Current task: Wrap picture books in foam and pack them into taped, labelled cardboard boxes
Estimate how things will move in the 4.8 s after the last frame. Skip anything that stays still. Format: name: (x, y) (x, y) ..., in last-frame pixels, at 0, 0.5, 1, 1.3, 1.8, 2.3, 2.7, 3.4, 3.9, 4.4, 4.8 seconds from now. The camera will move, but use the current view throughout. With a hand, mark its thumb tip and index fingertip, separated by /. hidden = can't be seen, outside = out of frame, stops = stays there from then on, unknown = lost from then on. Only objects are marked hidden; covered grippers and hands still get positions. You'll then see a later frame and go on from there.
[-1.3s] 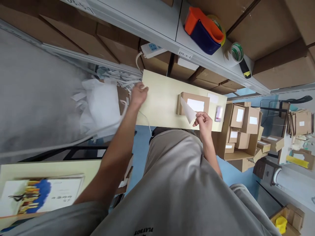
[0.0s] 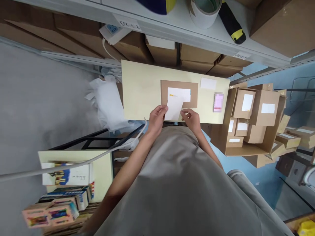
white shipping label: (174, 108) (177, 113) (183, 113) (179, 111) (181, 107) (178, 109) (178, 104) (179, 95) stops
left hand: (168, 107)/(166, 109) (175, 113)/(172, 115) (180, 114)/(177, 115) (176, 111)/(169, 104) (169, 105)/(166, 103) (166, 102)/(163, 100) (165, 99)/(164, 100) (170, 92)/(169, 92) stops
right hand: (181, 112)/(181, 113) (181, 115)/(181, 117) (188, 107)/(187, 107) (190, 110)/(188, 112) (191, 109)/(192, 112) (186, 110)/(187, 113) (189, 103)/(190, 106) (188, 90)/(190, 94) stops

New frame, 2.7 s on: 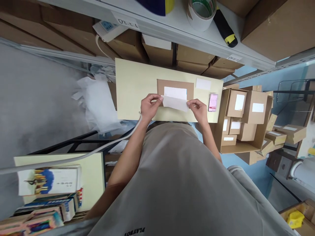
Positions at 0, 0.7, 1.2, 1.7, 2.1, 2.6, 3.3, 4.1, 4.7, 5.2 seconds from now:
white shipping label: (175, 103) (176, 95) (175, 94) (175, 94) (175, 94) (175, 94) (175, 94) (175, 94) (174, 94) (177, 94)
left hand: (162, 98)/(161, 98) (166, 91)/(165, 92) stops
right hand: (186, 102)/(187, 104) (185, 90)/(186, 93) (185, 90)/(186, 93) (184, 89)/(185, 93) (184, 89)/(185, 93) (185, 89)/(186, 93) (185, 89)/(186, 93) (185, 90)/(185, 93) (183, 95)/(181, 89) (162, 103)/(166, 92)

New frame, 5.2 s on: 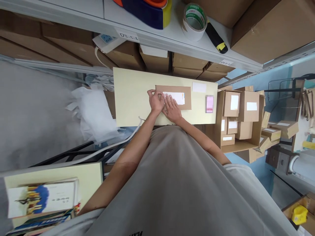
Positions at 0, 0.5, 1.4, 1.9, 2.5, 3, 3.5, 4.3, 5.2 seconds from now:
white shipping label: (175, 98) (173, 98) (174, 98) (172, 98) (174, 98) (178, 93) (176, 95) (218, 131) (239, 131)
small taped cardboard box: (174, 98) (174, 98) (174, 98) (174, 98) (174, 98) (178, 99) (175, 101) (214, 135) (236, 134)
left hand: (163, 95)/(162, 95) (163, 95)/(163, 95) (161, 95)/(159, 90) (161, 94)/(160, 92) (163, 107)/(155, 105) (160, 101)/(158, 98) (165, 103)/(157, 96) (203, 133)/(201, 126) (229, 138)/(229, 132)
right hand: (161, 107)/(165, 96) (165, 101)/(171, 92) (163, 111)/(164, 102) (173, 100)/(179, 92) (190, 107)/(190, 106) (195, 101)/(193, 97) (191, 99)/(189, 98) (225, 138)/(221, 134) (246, 140)/(240, 143)

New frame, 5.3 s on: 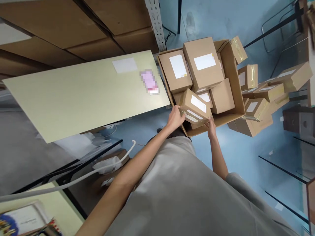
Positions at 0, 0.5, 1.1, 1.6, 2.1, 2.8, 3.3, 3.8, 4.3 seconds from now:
white shipping label: (198, 104) (193, 102) (186, 104) stops
small taped cardboard box: (195, 109) (191, 104) (185, 106) stops
white picture book with blue cityscape cover: (20, 221) (20, 221) (20, 221) (20, 221) (20, 221) (20, 221) (10, 222) (14, 219) outside
left hand: (185, 114)/(183, 107) (182, 97)/(179, 87) (169, 121)/(170, 117) (118, 136)/(121, 133) outside outside outside outside outside
right hand: (209, 116)/(207, 121) (188, 119)/(187, 124) (179, 118)/(182, 121) (146, 119)/(151, 123) outside/(25, 190) outside outside outside outside

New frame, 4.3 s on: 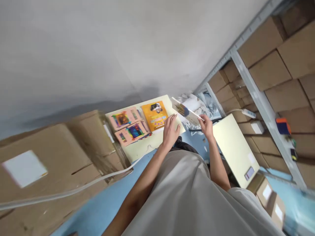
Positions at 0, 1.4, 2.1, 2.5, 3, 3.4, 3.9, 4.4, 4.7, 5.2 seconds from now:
white picture book with blue cityscape cover: (188, 112) (237, 143) (240, 142) (237, 146) (241, 143) (238, 145) (240, 141) (241, 147) (239, 142) (238, 144)
left hand: (178, 125)/(178, 116) (258, 148)/(249, 147) (257, 156)/(256, 149) (258, 148)/(250, 147) (257, 157)/(257, 154) (256, 146)/(248, 144) (261, 152)/(255, 150) (260, 150)/(250, 144) (264, 151)/(254, 146) (256, 148)/(250, 141)
right hand: (198, 118)/(198, 118) (261, 157)/(254, 153) (264, 152)/(257, 150) (264, 156)/(256, 153) (262, 151)/(255, 150) (268, 156)/(261, 155) (264, 153)/(258, 149) (271, 158)/(263, 156) (265, 154)/(260, 151) (267, 156)/(258, 154)

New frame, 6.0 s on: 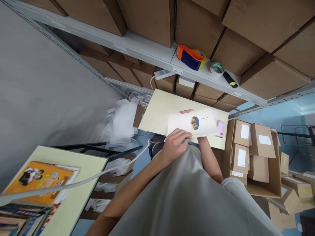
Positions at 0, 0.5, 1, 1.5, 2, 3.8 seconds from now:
white picture book with blue cityscape cover: (193, 123) (180, 112) (174, 112) (184, 122) (182, 116) hidden
left hand: (190, 137)/(193, 138) (172, 110)/(171, 112) (177, 116)/(178, 117) (169, 118)/(167, 118) (165, 120)/(165, 120) (146, 121)/(145, 116)
right hand: (201, 114)/(188, 114) (184, 118)/(184, 119) (178, 124)/(176, 122) (195, 120)/(193, 118) (196, 121)/(197, 118) unknown

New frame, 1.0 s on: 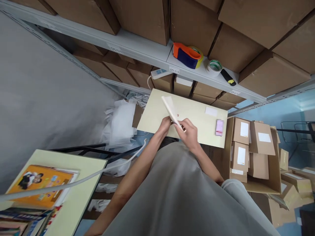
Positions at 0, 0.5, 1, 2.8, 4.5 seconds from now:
white picture book with blue cityscape cover: (172, 112) (182, 122) (180, 116) hidden (137, 109)
white foam sheet: (122, 123) (122, 123) (122, 123) (122, 123) (112, 126)
left hand: (175, 116)/(176, 117) (166, 119)/(165, 119) (162, 121)/(162, 121) (144, 122)/(142, 117) (111, 144)/(114, 145)
right hand: (176, 124)/(174, 123) (193, 120)/(191, 118) (194, 121)/(195, 118) unknown

